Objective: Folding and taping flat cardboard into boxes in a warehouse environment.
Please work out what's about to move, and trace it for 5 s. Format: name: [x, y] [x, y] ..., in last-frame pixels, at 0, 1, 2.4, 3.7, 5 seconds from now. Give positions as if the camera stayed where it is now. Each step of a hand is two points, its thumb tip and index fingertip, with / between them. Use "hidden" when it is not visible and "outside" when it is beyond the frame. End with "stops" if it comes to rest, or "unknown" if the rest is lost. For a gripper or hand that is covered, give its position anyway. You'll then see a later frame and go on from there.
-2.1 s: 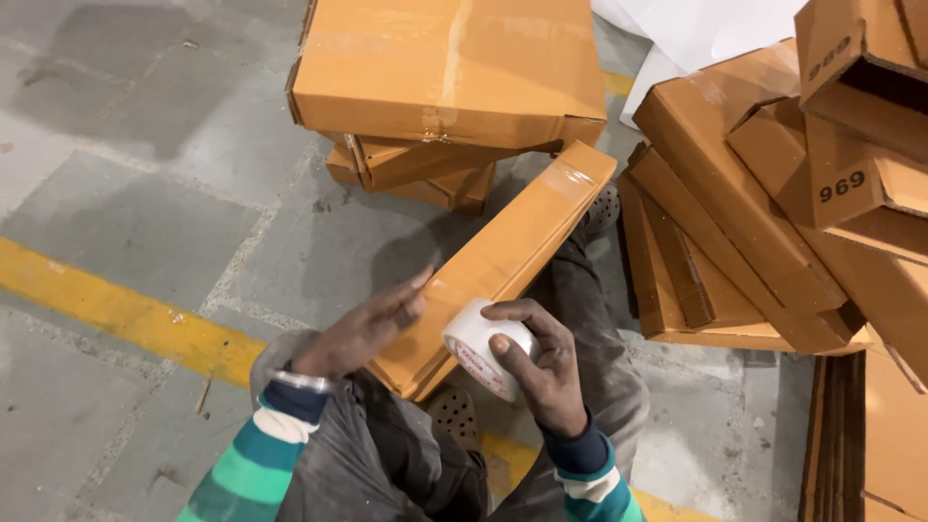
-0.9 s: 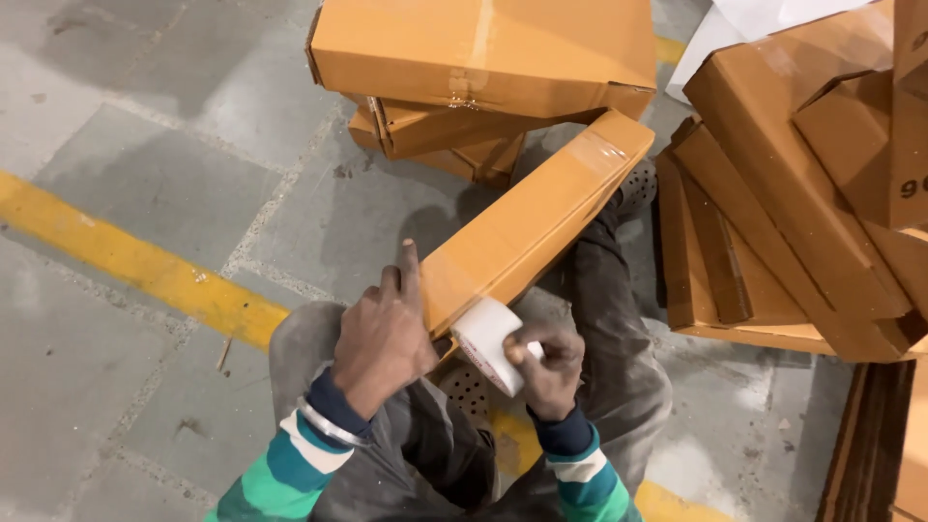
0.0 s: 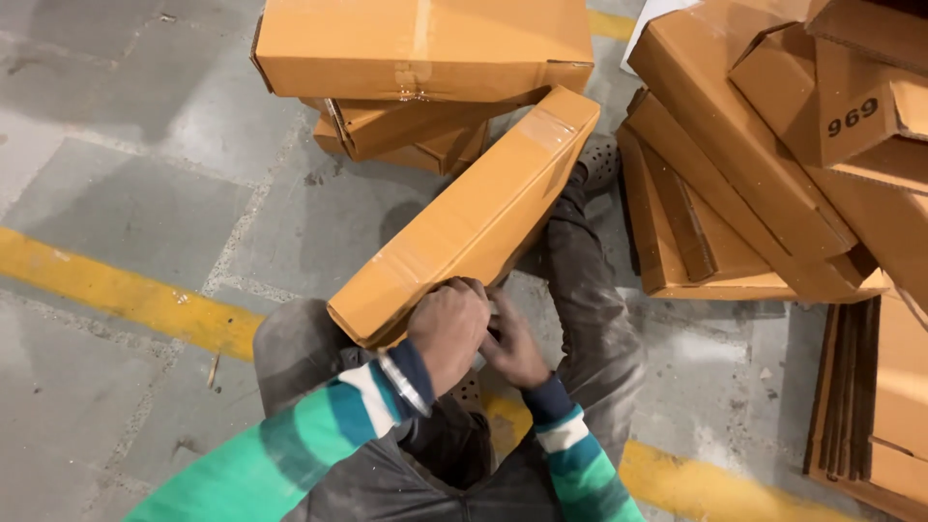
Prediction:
taped brown cardboard box: [467, 220] [455, 212] [474, 216] [468, 223] outside
roll of clear tape: hidden [482, 366] [433, 304] [485, 375] [530, 360]
left hand: [467, 322]/[456, 297] [464, 308]/[461, 307] [418, 244]/[396, 274] [431, 313]/[432, 221] [488, 366]/[500, 363]
right hand: [472, 331]/[477, 293] [458, 385]/[459, 367] [432, 311]/[443, 288] [490, 366]/[489, 352] [530, 399]/[527, 393]

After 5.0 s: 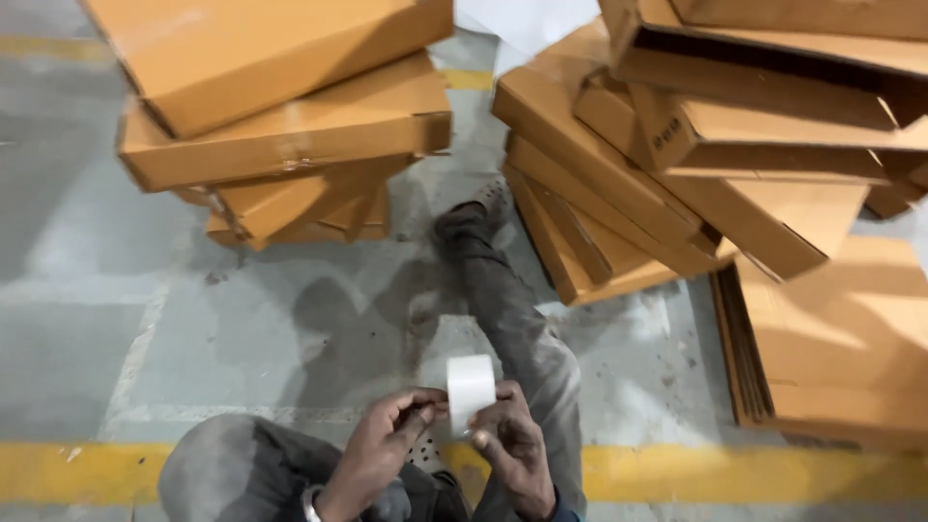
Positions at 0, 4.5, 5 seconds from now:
foldable brown cardboard box: [848, 334] [405, 290] [313, 327]
right hand: [475, 431]/[472, 427] [665, 339]/[651, 276] [473, 336]/[463, 319]

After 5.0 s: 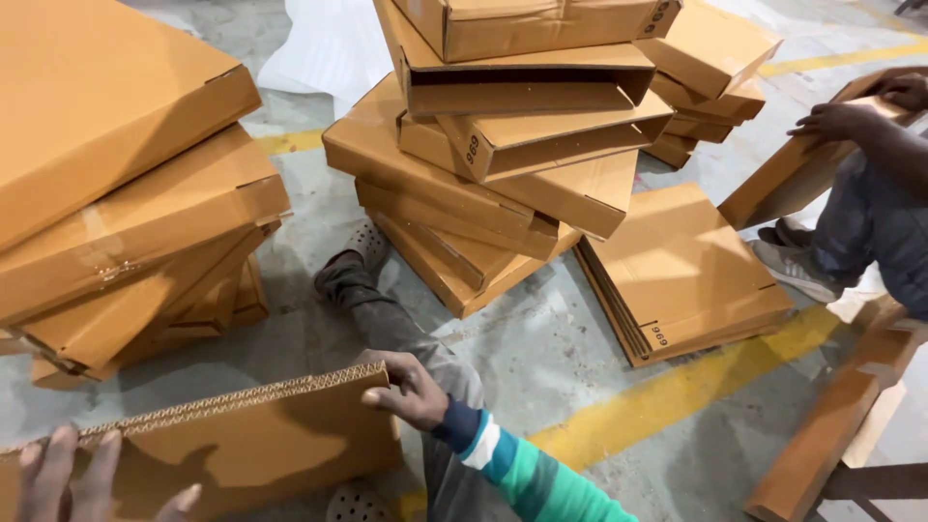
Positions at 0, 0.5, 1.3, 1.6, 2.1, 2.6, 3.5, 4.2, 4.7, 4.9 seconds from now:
foldable brown cardboard box: [210, 449] [284, 497] outside [224, 499] [207, 472] [225, 442] [230, 439] [232, 418] [219, 423] [216, 432]
left hand: [126, 488]/[73, 452] outside/[108, 499] outside [219, 500]/[164, 497] [208, 485]/[172, 477] [187, 472]/[144, 504] [81, 492]/[43, 489] [155, 464]/outside [162, 479]/[111, 482] [181, 487]/[120, 501]
right hand: [363, 396]/[352, 383] outside/[150, 509] [185, 484]/[104, 478] [181, 467]/[132, 447] [203, 419]/[206, 389] [281, 371]/[287, 351] [254, 366]/[254, 348] [418, 352]/[386, 302] [375, 354]/[365, 299] [374, 349]/[365, 320]

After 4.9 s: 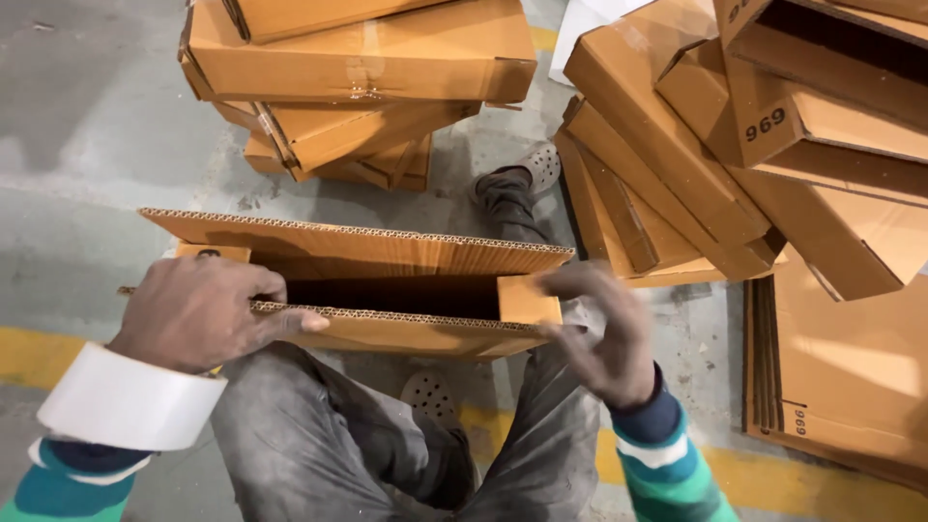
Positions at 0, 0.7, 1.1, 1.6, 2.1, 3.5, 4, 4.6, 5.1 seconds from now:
roll of clear tape: [133, 400] [191, 363] [233, 335] [265, 354] [279, 382] [229, 362] [226, 381] [260, 384] [225, 403]
foldable brown cardboard box: [362, 294] [366, 293] [372, 289] [368, 290] [365, 293] [400, 297] [393, 299] [391, 297] [379, 284]
left hand: [328, 331]/[268, 312] [338, 283]/[299, 249] [387, 247]/[358, 220] [397, 260]/[365, 251] [388, 277]/[369, 250] [351, 318]/[326, 238] [356, 322]/[321, 245] [365, 320]/[368, 256] [348, 324]/[353, 256]
right hand: [548, 294]/[557, 262] [472, 293]/[477, 263] [449, 333]/[471, 260] [441, 330]/[454, 268] [442, 325]/[454, 271] [464, 300]/[458, 217] [484, 293]/[475, 204] [481, 290]/[475, 206] [433, 306]/[427, 215]

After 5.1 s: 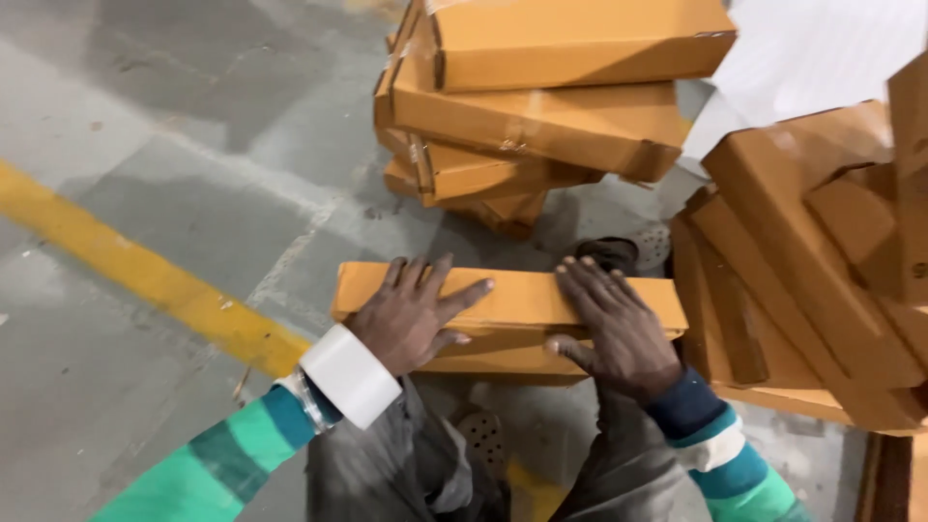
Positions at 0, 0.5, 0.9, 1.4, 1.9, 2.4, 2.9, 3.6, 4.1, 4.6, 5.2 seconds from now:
roll of clear tape: [349, 377] [345, 360] [519, 217] [581, 206] [656, 192] [651, 202] [627, 204] [614, 210] [605, 214] stops
foldable brown cardboard box: [508, 312] [512, 305] [508, 303] [518, 293] stops
left hand: [465, 340]/[490, 280] [480, 321]/[491, 269] [613, 107]/[629, 117] [643, 202]/[664, 188] [642, 168]/[664, 176] [605, 234]/[623, 229] [601, 187]/[628, 160] [616, 182]/[617, 176] [614, 177]/[607, 173] [606, 183]/[616, 174] [607, 179]/[603, 175]
right hand: [548, 347]/[569, 261] [588, 229]/[584, 203] [536, 279]/[556, 228] [576, 240]/[606, 225] [619, 230]/[659, 222] [645, 219]/[659, 200] [608, 227]/[634, 202] [592, 235]/[620, 209] [587, 238]/[612, 211] stops

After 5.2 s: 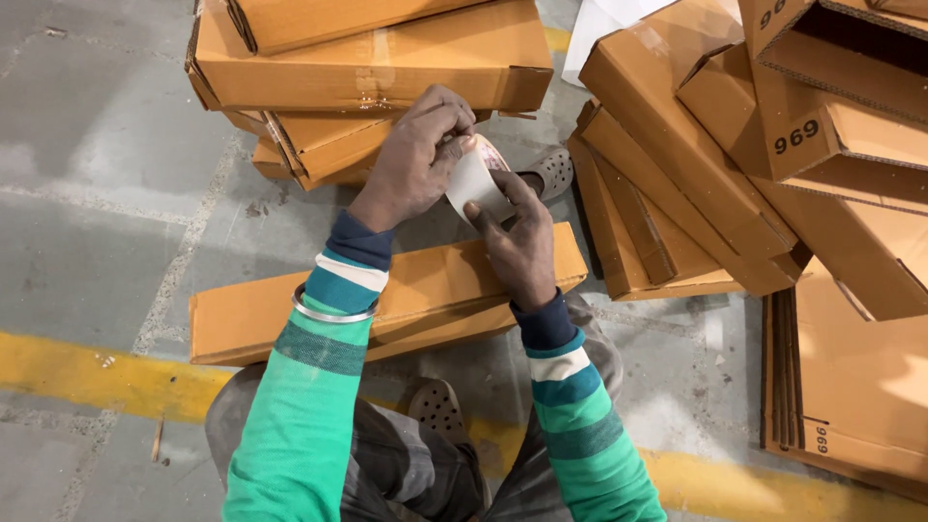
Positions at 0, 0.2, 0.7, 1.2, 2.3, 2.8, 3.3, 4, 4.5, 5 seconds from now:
roll of clear tape: [478, 180] [476, 178] [487, 175] [474, 180] [497, 213] [536, 328] [537, 329] [540, 334] [539, 336] [533, 345]
left hand: [471, 139]/[465, 135] [469, 128]/[459, 131] [467, 133]/[477, 132] [467, 131]/[456, 133] [488, 153]/[481, 160] [501, 182]/[488, 189] [507, 214]/[487, 209] [514, 211]/[500, 220] [526, 232]/[514, 248] [538, 218]/[493, 232]
right hand: [468, 207]/[488, 175] [466, 205]/[480, 177] [486, 196]/[491, 167] [485, 197]/[485, 176] [503, 221]/[502, 192] [557, 351]/[540, 304] [545, 347]/[530, 301] [543, 348]/[530, 312] [544, 354]/[531, 310] [540, 354]/[537, 318]

